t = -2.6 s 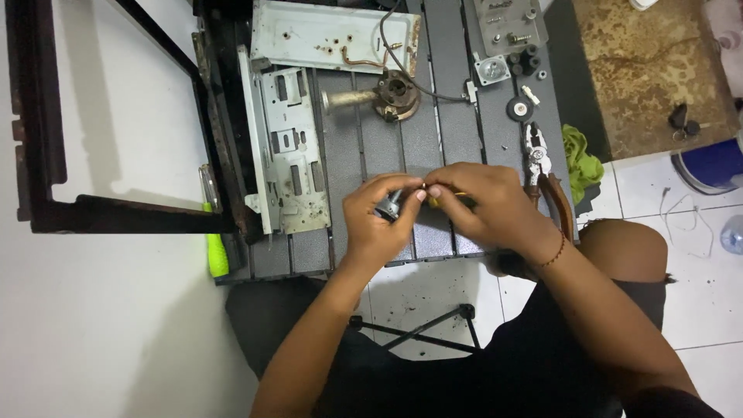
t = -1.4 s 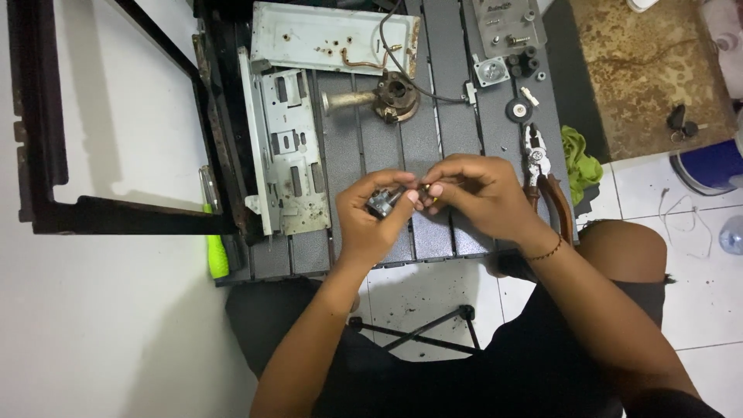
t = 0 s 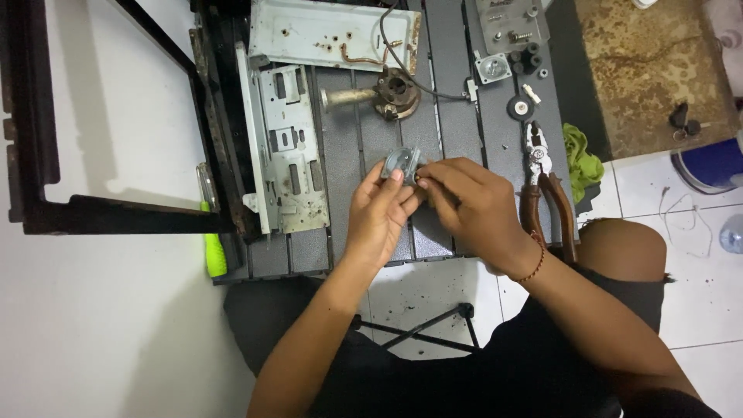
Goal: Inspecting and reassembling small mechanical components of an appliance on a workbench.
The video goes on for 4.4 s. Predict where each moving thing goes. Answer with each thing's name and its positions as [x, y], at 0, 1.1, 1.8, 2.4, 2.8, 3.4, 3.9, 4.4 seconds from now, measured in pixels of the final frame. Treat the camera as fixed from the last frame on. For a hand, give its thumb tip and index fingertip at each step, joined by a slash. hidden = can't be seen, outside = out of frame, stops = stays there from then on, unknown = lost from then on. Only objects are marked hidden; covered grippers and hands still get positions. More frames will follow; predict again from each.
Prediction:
grey cast metal valve body: [401, 165] [416, 168] [417, 168] [393, 163] [385, 160] [413, 164] [408, 168] [387, 162]
left hand: [401, 171]/[404, 152] [394, 170]/[408, 171] [394, 169]/[407, 172] [395, 170]/[394, 153] [395, 174]/[379, 155] [422, 179]/[412, 144] [414, 181]/[399, 143] [389, 169]/[393, 157]

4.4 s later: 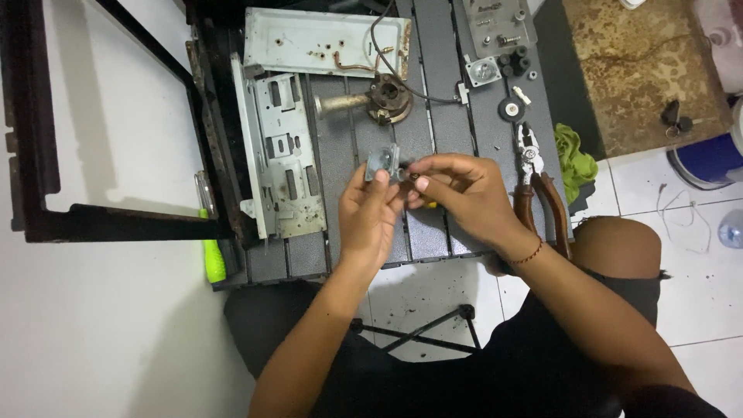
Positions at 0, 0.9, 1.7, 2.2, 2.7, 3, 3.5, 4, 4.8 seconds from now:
grey cast metal valve body: [383, 165] [395, 168] [396, 168] [398, 168] [403, 170] [408, 171] [414, 170] [416, 171] [406, 166]
small brass valve pin: [413, 176] [429, 158] [427, 171] [417, 181] [414, 181] [417, 184] [417, 184] [419, 185] [404, 178]
left hand: [384, 172]/[388, 160] [380, 170]/[392, 163] [385, 172]/[392, 161] [400, 174]/[398, 157] [395, 177]/[404, 163] [400, 178]/[410, 163] [395, 178]/[409, 172] [397, 177]/[412, 172] [386, 171]/[398, 169]
right hand: [416, 184]/[412, 167] [436, 161]/[426, 154] [434, 172]/[420, 161] [422, 181]/[418, 173] [419, 176]/[415, 175] [422, 183]/[424, 171] [417, 184]/[417, 179] [423, 181]/[424, 179] [417, 184]/[410, 176]

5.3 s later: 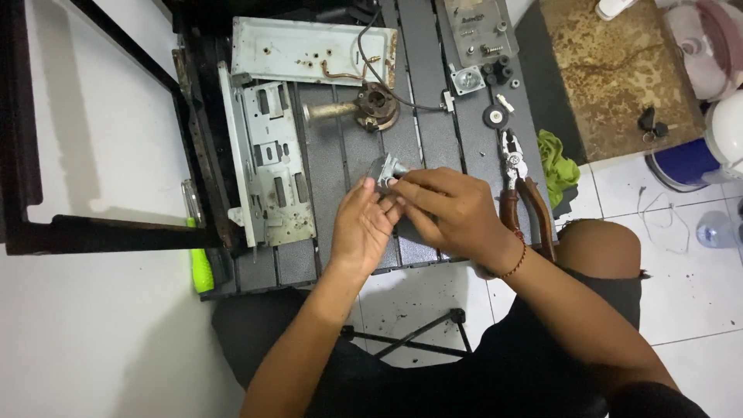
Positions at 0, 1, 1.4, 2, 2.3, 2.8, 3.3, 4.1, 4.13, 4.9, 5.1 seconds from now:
small brass valve pin: [390, 183] [388, 181] [382, 177] [381, 181] [378, 179] [375, 187] [374, 179] [375, 177] [375, 177] [386, 184] [379, 182]
small silver threaded cap nut: [502, 27] [502, 27] [502, 27] [502, 27] [500, 27] [484, 48] [430, 171] [433, 167] [433, 167] [428, 149] [433, 144]
left hand: [367, 178]/[379, 178] [369, 178]/[380, 179] [366, 174]/[388, 173] [364, 178]/[386, 166] [360, 175]/[387, 165] [355, 176]/[383, 153] [353, 169]/[381, 152] [355, 168]/[383, 154] [355, 168]/[383, 155] [367, 170]/[395, 163] [359, 171]/[389, 158]
right hand: [400, 196]/[390, 186] [399, 193]/[391, 188] [551, 29]/[546, 23] [504, 34]/[501, 24] [502, 28]/[503, 22] [500, 52]/[489, 41] [440, 177]/[431, 163] [444, 167]/[436, 161] [443, 166]/[435, 161] [436, 154]/[424, 145] [445, 150]/[432, 143]

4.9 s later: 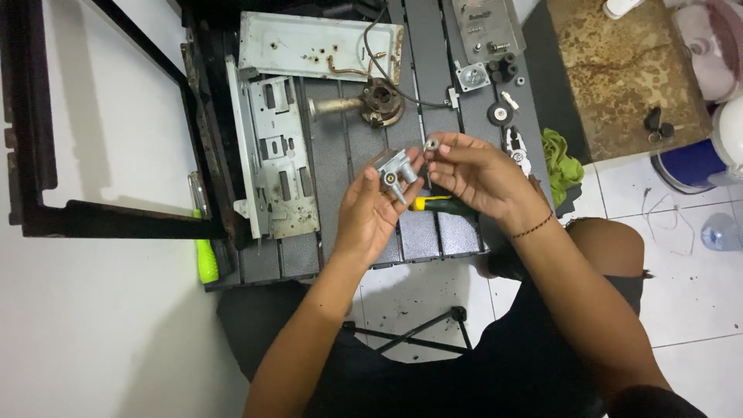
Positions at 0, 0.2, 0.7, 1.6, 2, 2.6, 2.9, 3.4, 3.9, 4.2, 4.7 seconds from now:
grey cast metal valve body: [395, 173] [389, 171] [386, 171] [378, 166] [384, 166] [383, 165] [379, 163] [391, 166] [388, 165] [394, 163] [386, 159]
small silver threaded cap nut: [432, 144] [437, 139] [451, 153] [446, 156] stops
left hand: [372, 163]/[399, 158] [364, 165]/[394, 153] [358, 163]/[390, 152] [391, 171]/[366, 151] [402, 175]/[377, 129] [397, 177]/[367, 137] [389, 178]/[365, 141] [405, 179]/[386, 135] [411, 179]/[388, 146] [413, 179]/[391, 148] [401, 175]/[382, 148]
right hand: [441, 150]/[428, 140] [449, 146]/[437, 138] [459, 153]/[456, 150] [403, 184]/[395, 171] [399, 190]/[389, 183] [401, 187]/[398, 183] [400, 182]/[395, 182] [404, 184]/[399, 186] [404, 185]/[403, 185] [405, 186]/[408, 189] [396, 184]/[401, 189]

